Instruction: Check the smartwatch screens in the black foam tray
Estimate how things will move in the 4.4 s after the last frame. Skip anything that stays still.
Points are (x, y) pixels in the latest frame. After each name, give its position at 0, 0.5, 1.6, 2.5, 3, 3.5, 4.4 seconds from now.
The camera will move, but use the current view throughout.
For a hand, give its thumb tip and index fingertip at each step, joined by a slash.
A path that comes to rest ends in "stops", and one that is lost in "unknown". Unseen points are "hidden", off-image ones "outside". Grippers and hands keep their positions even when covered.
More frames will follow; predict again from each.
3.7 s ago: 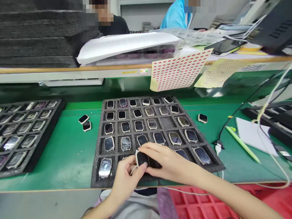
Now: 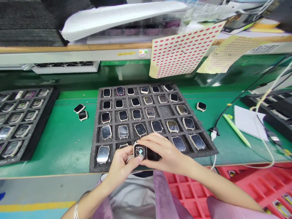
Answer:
black charging dock with white cable: hidden (136, 150) hidden hidden hidden (153, 149) (177, 145)
silver smartwatch body: (140, 152) (153, 142) hidden hidden hidden hidden hidden
silver smartwatch body: hidden (165, 146) (160, 148) (159, 151) (160, 153) (167, 151) hidden
silver smartwatch body: (178, 144) hidden hidden hidden hidden hidden (194, 148)
left hand: (143, 155)/(143, 157) (142, 153)/(137, 147) (167, 155)/(163, 148) (164, 154)/(164, 155) (165, 154)/(163, 158) (166, 156)/(162, 150) (190, 159)/(184, 151)
right hand: (141, 159)/(138, 144) (150, 152)/(146, 137) (163, 153)/(154, 141) (161, 160)/(154, 144) (160, 162)/(155, 145) (166, 157)/(161, 141) (192, 156)/(186, 140)

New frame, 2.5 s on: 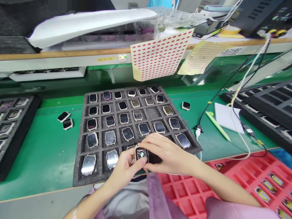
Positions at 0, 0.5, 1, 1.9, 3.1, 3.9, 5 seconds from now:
black charging dock with white cable: hidden hidden (138, 152) (160, 145) hidden (159, 148) hidden
silver smartwatch body: (141, 155) (142, 156) (149, 154) hidden hidden hidden hidden
silver smartwatch body: hidden hidden hidden (175, 147) (161, 154) (175, 147) hidden
silver smartwatch body: (183, 141) (183, 141) (183, 141) (183, 141) (183, 141) (184, 144) (157, 152)
left hand: (147, 156)/(148, 158) (148, 157)/(148, 160) (149, 159)/(148, 152) (171, 159)/(168, 151) (168, 157)/(164, 165) (164, 148)/(164, 149) (167, 156)/(167, 158)
right hand: (145, 163)/(138, 148) (144, 165)/(139, 148) (150, 160)/(144, 144) (175, 155)/(168, 140) (163, 163)/(156, 148) (187, 151)/(179, 140) (162, 158)/(157, 147)

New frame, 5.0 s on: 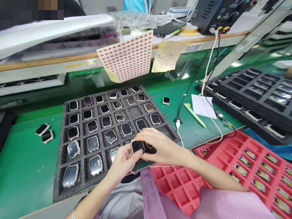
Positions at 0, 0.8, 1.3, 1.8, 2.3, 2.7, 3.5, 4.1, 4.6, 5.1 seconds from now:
silver smartwatch body: (138, 147) (139, 148) (138, 147) (138, 146) (137, 149) (140, 147) (133, 148) (135, 146) (141, 145) (154, 137)
left hand: (143, 149)/(145, 151) (144, 151)/(145, 157) (140, 145)/(141, 165) (141, 147)/(141, 155) (140, 149)/(138, 155) (142, 150)/(142, 151) (135, 148)/(137, 159) (136, 147)/(139, 152) (144, 157)/(144, 148) (144, 154)/(146, 153)
right hand: (140, 152)/(134, 143) (142, 155)/(136, 145) (139, 159)/(136, 143) (139, 156)/(134, 141) (137, 158)/(134, 143) (142, 154)/(136, 141) (139, 152)/(131, 140) (137, 153)/(129, 138) (142, 151)/(135, 138) (152, 146)/(148, 129)

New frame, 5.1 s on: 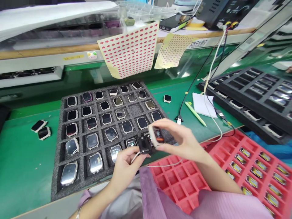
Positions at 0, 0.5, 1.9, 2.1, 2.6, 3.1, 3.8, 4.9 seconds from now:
black charging dock with white cable: (144, 144) (145, 137) (184, 110) stops
silver smartwatch body: (157, 135) (167, 128) stops
silver smartwatch body: (69, 174) (69, 174) (64, 169) (74, 157) (85, 150) (93, 154) (92, 157) (94, 157)
silver smartwatch body: (95, 162) (95, 162) (91, 157) (93, 153) (112, 140) (111, 145) (113, 146) (112, 148)
left hand: (146, 153)/(148, 152) (154, 157)/(157, 149) (61, 169)/(69, 162) (69, 157)/(78, 143) (93, 147)/(88, 133) (99, 150)/(96, 135) (100, 154)/(93, 137) (99, 155)/(98, 141)
right hand: (156, 145)/(151, 127) (163, 171)/(151, 144) (88, 165)/(88, 158) (90, 162)/(89, 150) (105, 139)/(103, 130) (109, 144)/(102, 133) (113, 145)/(104, 135) (111, 151)/(104, 138)

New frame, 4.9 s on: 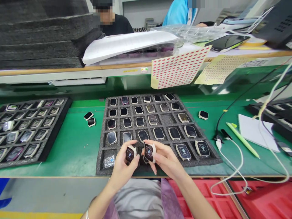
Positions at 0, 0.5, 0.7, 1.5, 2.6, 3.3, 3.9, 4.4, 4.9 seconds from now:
left hand: (136, 155)/(136, 142) (136, 155)/(135, 143) (136, 156)/(135, 144) (136, 154)/(133, 142) (129, 157)/(131, 143) (138, 155)/(134, 149) (137, 161)/(135, 153) (137, 161)/(134, 154) (136, 161)/(133, 155)

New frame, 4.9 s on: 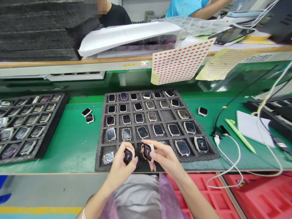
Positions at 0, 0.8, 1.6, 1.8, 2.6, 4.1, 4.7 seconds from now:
silver smartwatch body: hidden hidden hidden hidden (160, 148) (161, 153) (169, 147)
silver smartwatch body: (128, 156) (127, 155) (131, 151) (131, 152) (114, 156) (104, 155) (104, 155)
silver smartwatch body: (148, 152) (149, 152) (148, 148) (149, 149) (127, 155) (126, 153) (126, 153)
left hand: (136, 157)/(133, 151) (136, 153)/(131, 150) (130, 153)/(133, 138) (129, 153)/(133, 139) (116, 154)/(118, 140) (143, 160)/(141, 152) (152, 153)/(154, 154)
right hand: (150, 154)/(142, 140) (151, 153)/(143, 139) (151, 147)/(145, 132) (151, 147)/(144, 133) (130, 161)/(121, 147) (159, 153)/(159, 144) (173, 147)/(164, 133)

